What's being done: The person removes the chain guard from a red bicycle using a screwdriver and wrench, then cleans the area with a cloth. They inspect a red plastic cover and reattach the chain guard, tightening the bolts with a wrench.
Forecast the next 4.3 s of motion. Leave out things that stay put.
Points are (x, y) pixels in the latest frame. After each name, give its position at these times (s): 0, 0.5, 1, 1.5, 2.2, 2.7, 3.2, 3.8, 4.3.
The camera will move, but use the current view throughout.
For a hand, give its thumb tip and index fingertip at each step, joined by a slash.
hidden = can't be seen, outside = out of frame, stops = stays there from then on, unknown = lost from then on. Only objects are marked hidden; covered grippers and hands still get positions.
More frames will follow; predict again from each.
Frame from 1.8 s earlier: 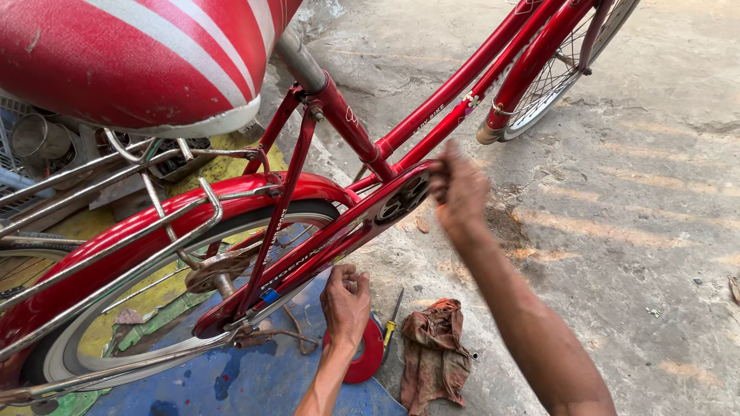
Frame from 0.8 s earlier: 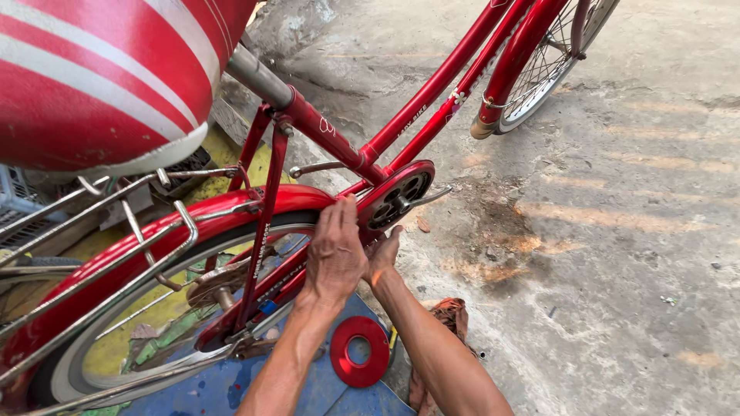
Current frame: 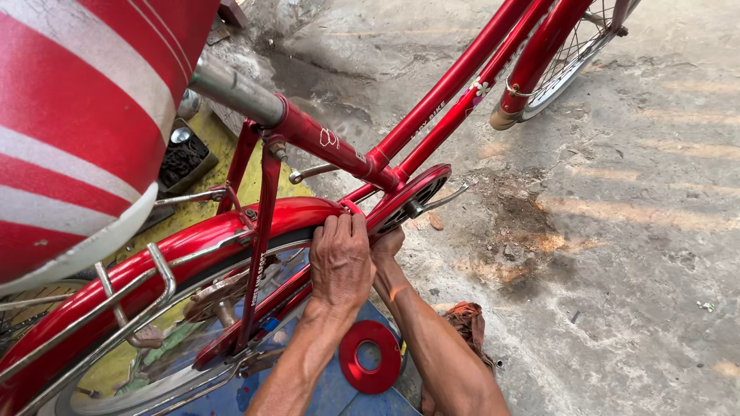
red bicycle: (379, 176) (379, 176) (379, 176) (379, 185) (374, 187) (377, 190) (374, 190) (380, 180) (380, 180)
metal bicycle crank arm: (442, 201) (442, 201) (441, 199) (421, 213) (387, 227) (455, 173) stops
left hand: (357, 251)/(359, 231) (357, 247)/(357, 228) (371, 243)/(364, 217) (305, 232)/(282, 213) (288, 209)/(265, 201) (295, 199)/(270, 200) (292, 183)/(261, 189) (365, 254)/(362, 214) (362, 227)/(364, 212)
right hand: (395, 209)/(385, 210) (410, 207)/(391, 198) (464, 187)/(460, 179) (434, 227)/(420, 212) (362, 255)/(378, 233) (487, 148)/(505, 132) (365, 243)/(350, 245) (376, 233)/(365, 225) (370, 240)/(368, 227)

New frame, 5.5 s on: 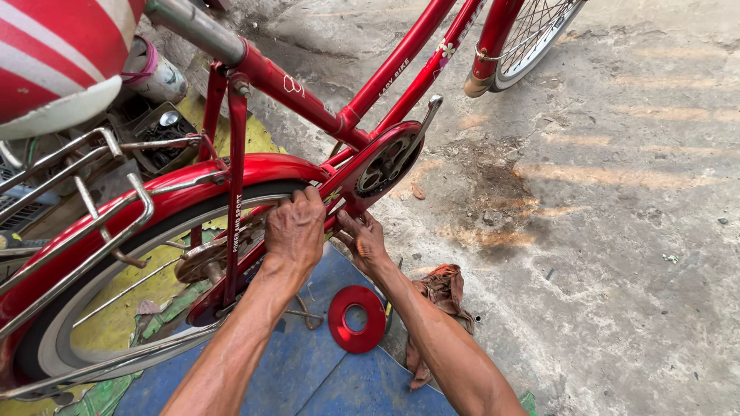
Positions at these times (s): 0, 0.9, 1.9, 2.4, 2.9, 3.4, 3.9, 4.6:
metal bicycle crank arm: (421, 127) (421, 127) (415, 172) (385, 197) (368, 200) (359, 179) (425, 138) (421, 165)
left hand: (308, 217)/(306, 203) (315, 234)/(300, 208) (232, 174)/(186, 144) (240, 177)/(187, 141) stops
right hand: (341, 212)/(343, 203) (442, 148)/(441, 150) (432, 176)/(425, 168) (371, 231)/(364, 226) (348, 229)/(347, 231) (360, 156)/(360, 171) (450, 96)/(465, 93) (436, 164)/(433, 156)

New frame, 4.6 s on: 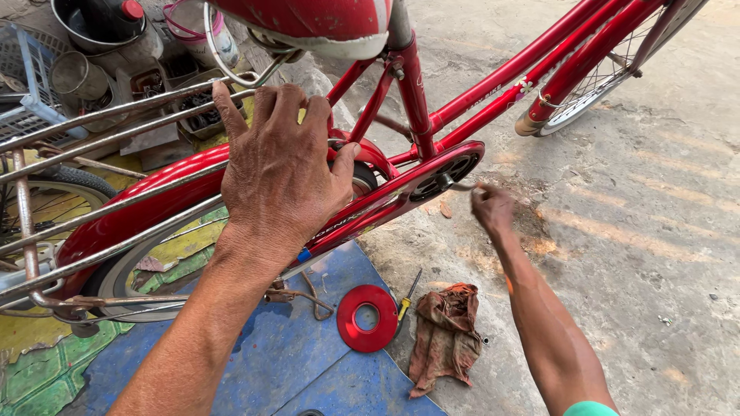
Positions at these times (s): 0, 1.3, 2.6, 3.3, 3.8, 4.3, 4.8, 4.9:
metal bicycle crank arm: (462, 186) (454, 167) (466, 181) (415, 207) (432, 172) (477, 164) (455, 176) hidden
left hand: (354, 153)/(321, 112) (352, 152)/(318, 113) (350, 152)/(316, 118) (350, 147)/(316, 110) (350, 148)/(318, 108) (349, 149)/(315, 115) (343, 149)/(314, 114) (340, 145)/(330, 88)
right hand: (475, 189)/(472, 180) (452, 157)/(441, 159) (475, 182)/(485, 161) (390, 229)/(383, 227) (433, 168)/(424, 172) (529, 128)/(515, 129) (521, 145)/(509, 141) (522, 137)/(513, 139)

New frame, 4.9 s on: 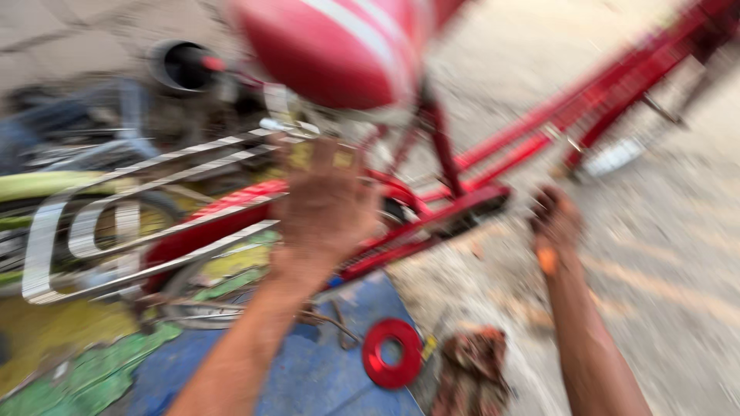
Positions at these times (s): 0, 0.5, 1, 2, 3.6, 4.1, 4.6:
red bicycle: (451, 185) (439, 179) (457, 156) stops
long screwdriver with dark red handle: hidden hidden hidden hidden (83, 180) (105, 184) (48, 152)
left hand: (373, 185)/(367, 138) (391, 194)/(377, 164) (348, 276)/(311, 232) unknown
right hand: (554, 184)/(545, 186) (519, 167)/(500, 176) (362, 220)/(370, 218) outside (106, 156)/(107, 149) (125, 166)/(142, 165) (50, 140)/(78, 142)

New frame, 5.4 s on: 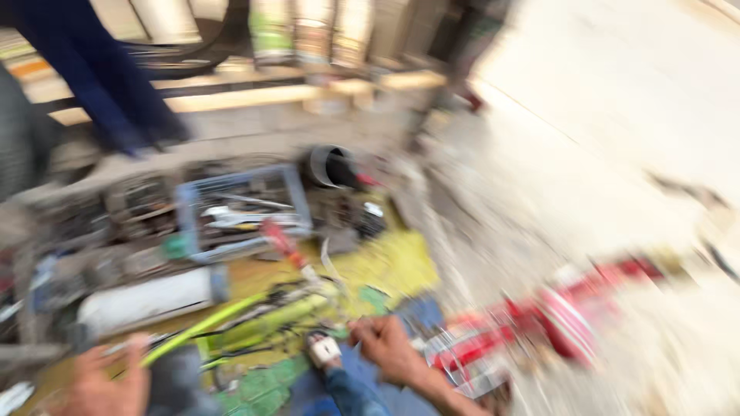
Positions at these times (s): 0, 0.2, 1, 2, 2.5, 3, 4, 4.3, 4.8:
long screwdriver with dark red handle: (298, 261) (359, 384) outside (547, 393) (514, 391) (497, 394) (504, 392) stops
thin hooked metal rod: hidden hidden outside (605, 396) (555, 357) (531, 333) (520, 326) (519, 327) hidden
left hand: (141, 339)/(109, 351) (233, 334)/(200, 329) outside (553, 397)/(539, 402) (509, 398)/(501, 397) (486, 396)/(487, 384) (457, 343)/(453, 334) stops
right hand: (354, 329)/(353, 346) outside outside (612, 401)/(610, 400) (563, 362)/(559, 356) (539, 336)/(535, 332) (520, 329)/(515, 323) (516, 327)/(513, 322) (510, 330)/(505, 323)

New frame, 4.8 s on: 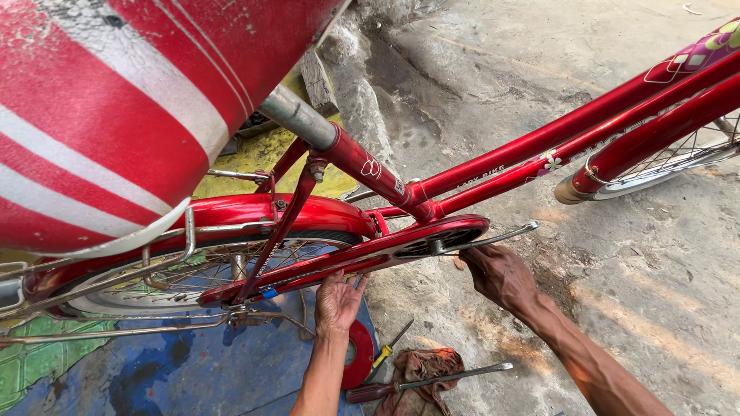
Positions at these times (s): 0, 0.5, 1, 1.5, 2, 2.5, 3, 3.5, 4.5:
long screwdriver with dark red handle: (429, 381) (429, 381) (429, 381) (429, 381) (429, 381) (427, 384) (429, 383) (429, 383) (521, 296)
thin hooked metal rod: hidden hidden hidden hidden hidden (587, 339) (553, 386) (541, 370) (539, 369)
left hand: (340, 273)/(340, 260) (340, 272)/(342, 258) (342, 271)/(343, 257) (344, 270)/(344, 256) (339, 270)/(343, 260) (454, 371)/(441, 353) (451, 377)/(454, 362) (453, 371)/(450, 356) (472, 272)/(468, 275)
right hand: (472, 262)/(462, 249) (470, 257)/(457, 238) (452, 257)/(445, 244) (447, 262)/(437, 246) (475, 253)/(464, 242) (595, 349)/(595, 350) (560, 392)/(559, 388) (515, 389)/(515, 370) (575, 323)/(582, 310)

